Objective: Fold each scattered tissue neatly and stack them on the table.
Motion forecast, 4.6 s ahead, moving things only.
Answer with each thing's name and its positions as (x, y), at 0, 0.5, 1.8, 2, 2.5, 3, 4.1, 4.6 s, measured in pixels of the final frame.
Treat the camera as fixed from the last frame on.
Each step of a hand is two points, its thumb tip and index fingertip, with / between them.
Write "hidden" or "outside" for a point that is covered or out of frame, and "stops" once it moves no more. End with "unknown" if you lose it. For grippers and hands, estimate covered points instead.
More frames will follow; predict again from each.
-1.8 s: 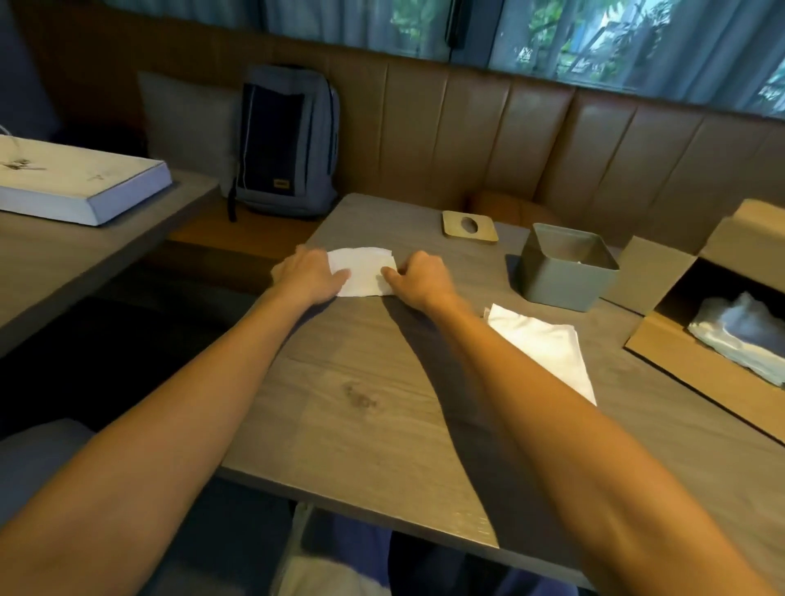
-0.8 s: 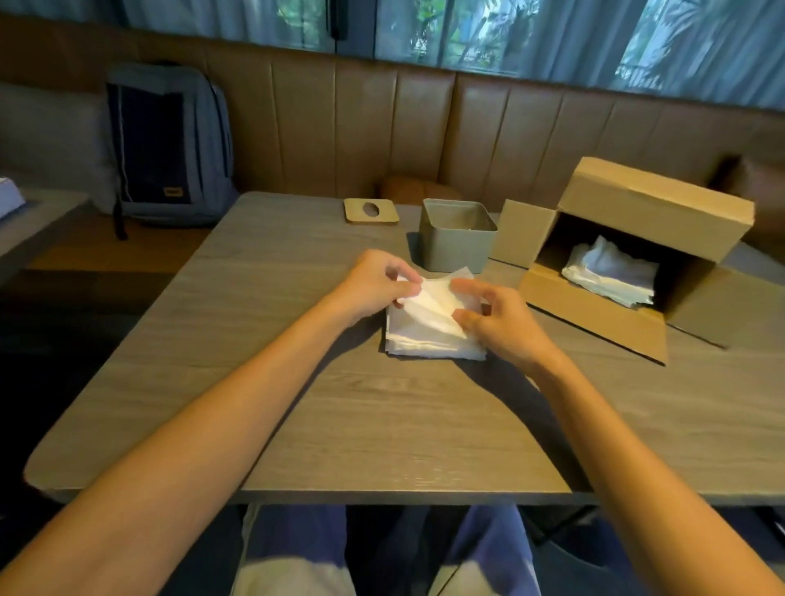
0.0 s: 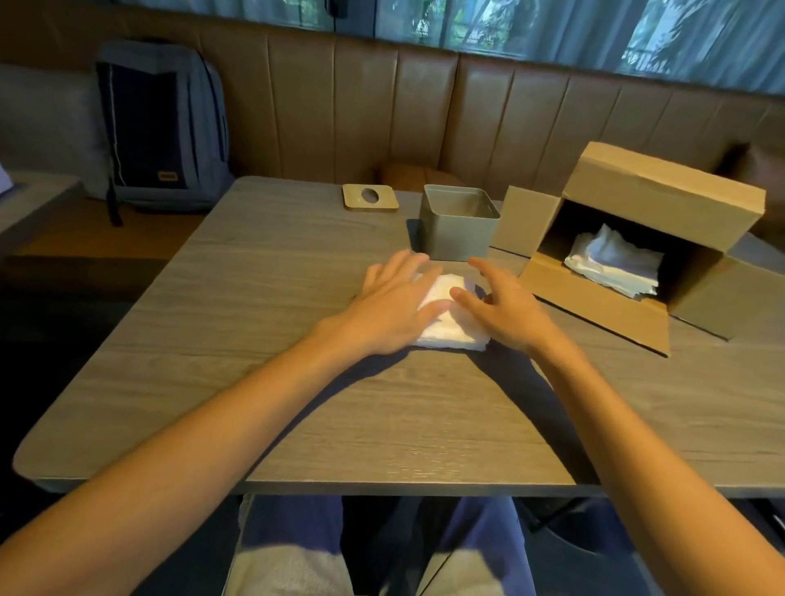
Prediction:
stack of white tissues: (446, 317) (444, 312) (414, 260) (413, 265) (417, 259) (414, 240) (416, 262) (413, 275)
left hand: (446, 297)/(442, 260) (439, 320)/(428, 277) (415, 241)/(399, 212) (420, 265)/(394, 240) (416, 266)/(401, 223) (402, 238)/(396, 224) (389, 216)/(390, 215) (396, 215)/(400, 212)
right hand: (452, 288)/(466, 256) (439, 292)/(462, 294) (433, 232)/(436, 220) (425, 252)/(429, 226) (420, 251)/(423, 225) (431, 245)/(432, 234) (443, 221)/(438, 229) (402, 214)/(412, 223)

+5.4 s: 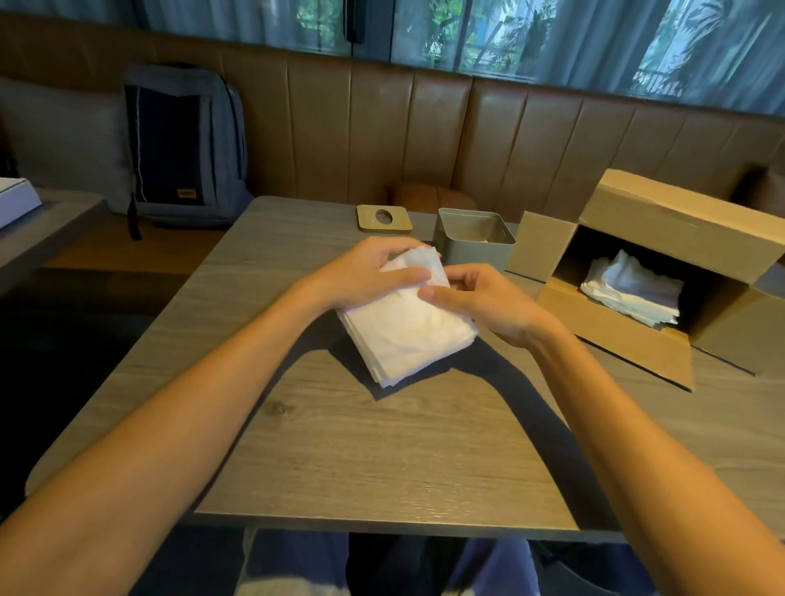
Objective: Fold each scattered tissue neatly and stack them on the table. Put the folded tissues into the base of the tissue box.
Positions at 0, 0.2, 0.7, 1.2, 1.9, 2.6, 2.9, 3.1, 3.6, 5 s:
stack of white tissues: (406, 320) (414, 293) (424, 295) (364, 310) (360, 320) (360, 320) (345, 307) (340, 301) (345, 246) (466, 260)
gray tissue box base: (473, 241) (473, 241) (473, 241) (473, 241) (463, 241) (456, 295) (466, 294) stops
left hand: (430, 268)/(439, 252) (401, 249)/(396, 252) (410, 271)/(402, 250) (351, 283)/(333, 254) (440, 254)/(448, 229) (421, 281)/(433, 264) (337, 281)/(310, 269) (338, 285)/(304, 279) (342, 233)/(340, 227) (451, 252)/(446, 230)
right hand: (426, 286)/(417, 287) (442, 275)/(435, 277) (439, 272)/(442, 258) (390, 286)/(396, 286) (470, 247)/(468, 237) (440, 289)/(440, 276) (359, 308)/(376, 306) (356, 304)/(379, 298) (352, 269)/(362, 286) (489, 255)/(487, 249)

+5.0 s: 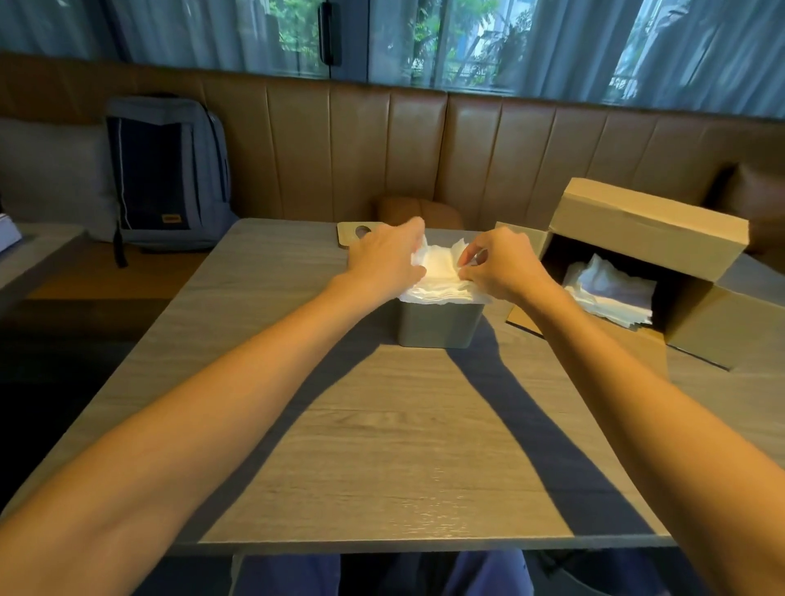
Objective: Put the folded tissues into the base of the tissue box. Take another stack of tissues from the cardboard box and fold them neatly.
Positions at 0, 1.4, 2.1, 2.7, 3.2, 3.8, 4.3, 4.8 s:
stack of white tissues: (440, 273) (439, 281) (442, 289) (438, 293) (432, 292) stops
left hand: (423, 266)/(417, 245) (423, 280)/(419, 267) (415, 292)/(419, 280) (409, 293)/(407, 280) (403, 298)/(399, 287) (511, 252)/(511, 249) (577, 287)/(577, 269) (594, 294)/(593, 296)
right hand: (461, 267)/(460, 261) (457, 296)/(454, 294) (450, 295)/(434, 281) (473, 308)/(459, 302) (463, 301)/(453, 296) (505, 246)/(506, 256) (631, 317)/(650, 307) (631, 310)/(620, 322)

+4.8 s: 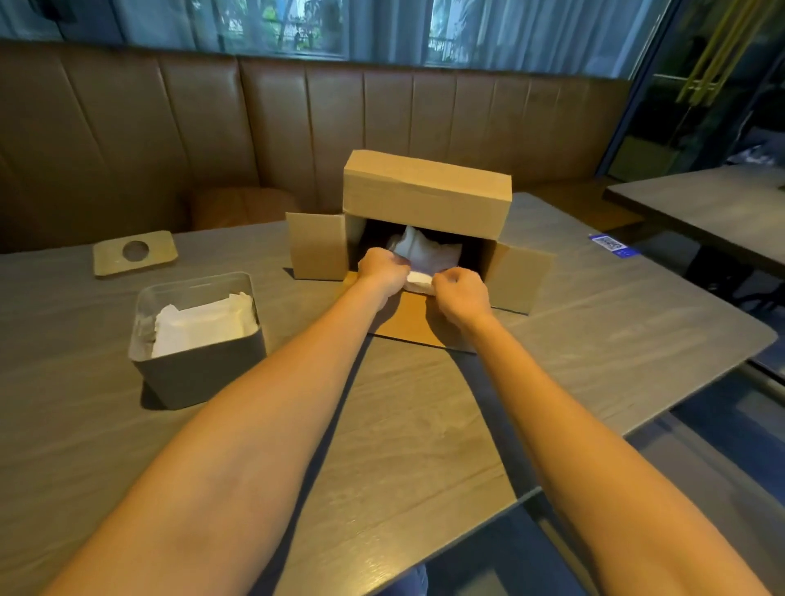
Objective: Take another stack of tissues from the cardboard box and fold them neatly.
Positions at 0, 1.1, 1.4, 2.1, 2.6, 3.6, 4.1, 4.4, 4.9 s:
stack of white tissues: (424, 258) (381, 265) (376, 310) (363, 349) (364, 313) (337, 362) (331, 420) (329, 352) (306, 427)
left hand: (409, 270)/(410, 271) (377, 267)/(365, 260) (366, 303)/(354, 276) (345, 316)/(342, 299) (336, 311)/(331, 298) (314, 346)/(322, 341) (273, 432)/(321, 402) (296, 380)/(298, 352) (270, 426)/(298, 388)
right hand: (441, 280)/(435, 294) (406, 272)/(410, 248) (396, 305)/(393, 290) (363, 338)/(371, 309) (370, 316)/(378, 296) (356, 341)/(351, 332) (380, 426)/(348, 395) (357, 349)/(349, 324) (327, 425)/(307, 386)

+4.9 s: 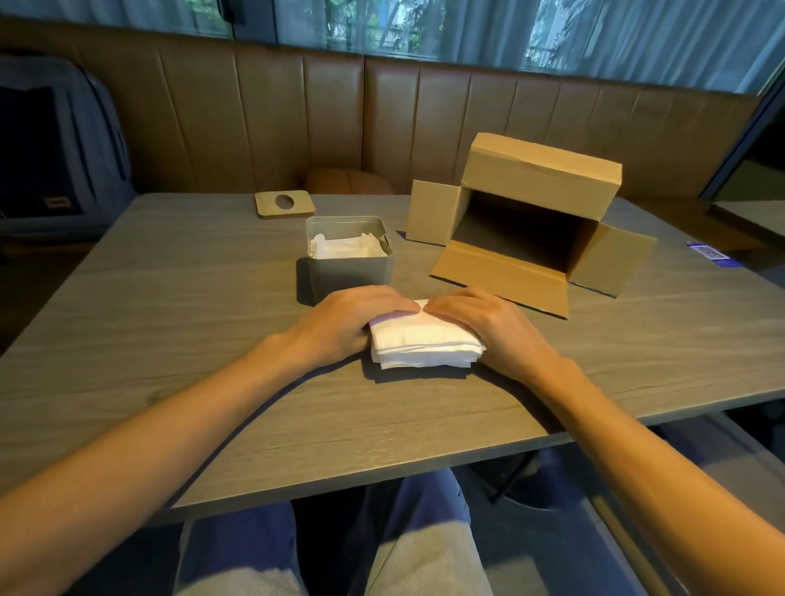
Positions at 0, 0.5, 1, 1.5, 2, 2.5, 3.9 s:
stack of white tissues: (424, 335) (426, 353) (412, 346) (422, 346) (409, 296) (382, 303) (368, 260)
left hand: (395, 331)/(422, 306) (418, 324)/(432, 325) (400, 366)/(398, 314) (410, 351)/(385, 296) (395, 295)/(398, 264) (387, 260)/(374, 229) (343, 261)/(337, 235)
right hand: (439, 339)/(427, 307) (451, 314)/(424, 307) (436, 350)/(431, 310) (414, 332)/(427, 299) (416, 283)/(415, 231) (384, 280)/(401, 243) (396, 256)/(394, 240)

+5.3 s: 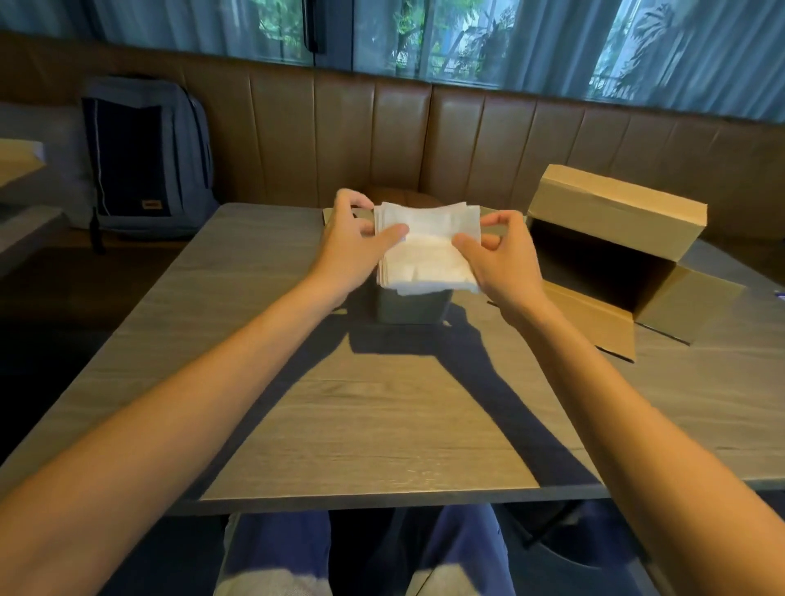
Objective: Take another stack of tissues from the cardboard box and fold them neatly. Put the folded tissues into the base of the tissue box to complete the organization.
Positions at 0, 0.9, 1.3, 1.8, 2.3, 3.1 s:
stack of white tissues: (427, 247) (413, 257) (410, 261) (416, 262) (410, 264) (412, 267)
left hand: (402, 225)/(373, 204) (386, 251)/(387, 244) (373, 260)/(385, 256) (408, 266)/(401, 260) (388, 271)/(389, 259) (392, 278)/(384, 271)
right hand: (460, 232)/(480, 217) (431, 246)/(430, 245) (422, 256)/(432, 252) (420, 263)/(422, 249) (432, 276)/(426, 274) (442, 283)/(439, 280)

